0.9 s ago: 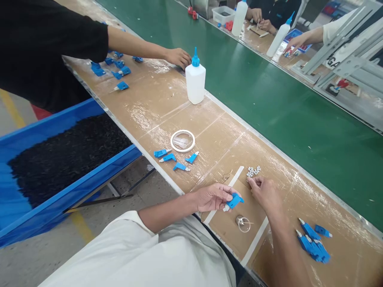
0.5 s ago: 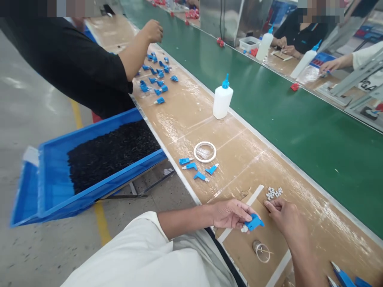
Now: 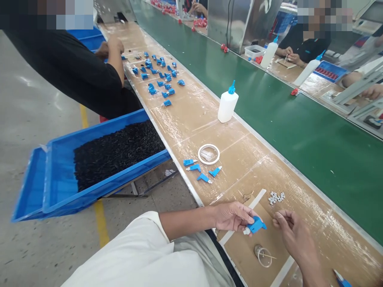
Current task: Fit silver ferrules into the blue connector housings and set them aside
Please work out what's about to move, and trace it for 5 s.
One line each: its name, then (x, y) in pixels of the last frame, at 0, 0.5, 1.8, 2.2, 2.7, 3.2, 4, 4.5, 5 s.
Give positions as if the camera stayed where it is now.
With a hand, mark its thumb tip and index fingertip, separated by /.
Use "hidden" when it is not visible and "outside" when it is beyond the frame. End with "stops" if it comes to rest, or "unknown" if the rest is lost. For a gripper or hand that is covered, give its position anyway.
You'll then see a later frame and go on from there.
blue connector housing: (256, 225) (270, 236) (274, 240) (277, 242) (284, 252) (282, 249) stops
small silver ferrule: (277, 215) (287, 271) (292, 275) (297, 277) (283, 263) (281, 262) (278, 259) hidden hidden
left hand: (253, 223)/(259, 225) (270, 237)/(273, 237) (278, 240)/(278, 235) (281, 243)/(279, 236) (288, 259)/(286, 243) (288, 259)/(286, 242) (285, 258)/(284, 239) (282, 258)/(283, 240) (287, 262)/(285, 239)
right hand: (275, 213)/(275, 218) (289, 270)/(284, 267) (297, 282)/(292, 271) (301, 282)/(295, 275) (284, 269)/(283, 264) (281, 267)/(281, 265) (278, 264)/(278, 263) (276, 263)/(276, 263) (279, 264)/(283, 266)

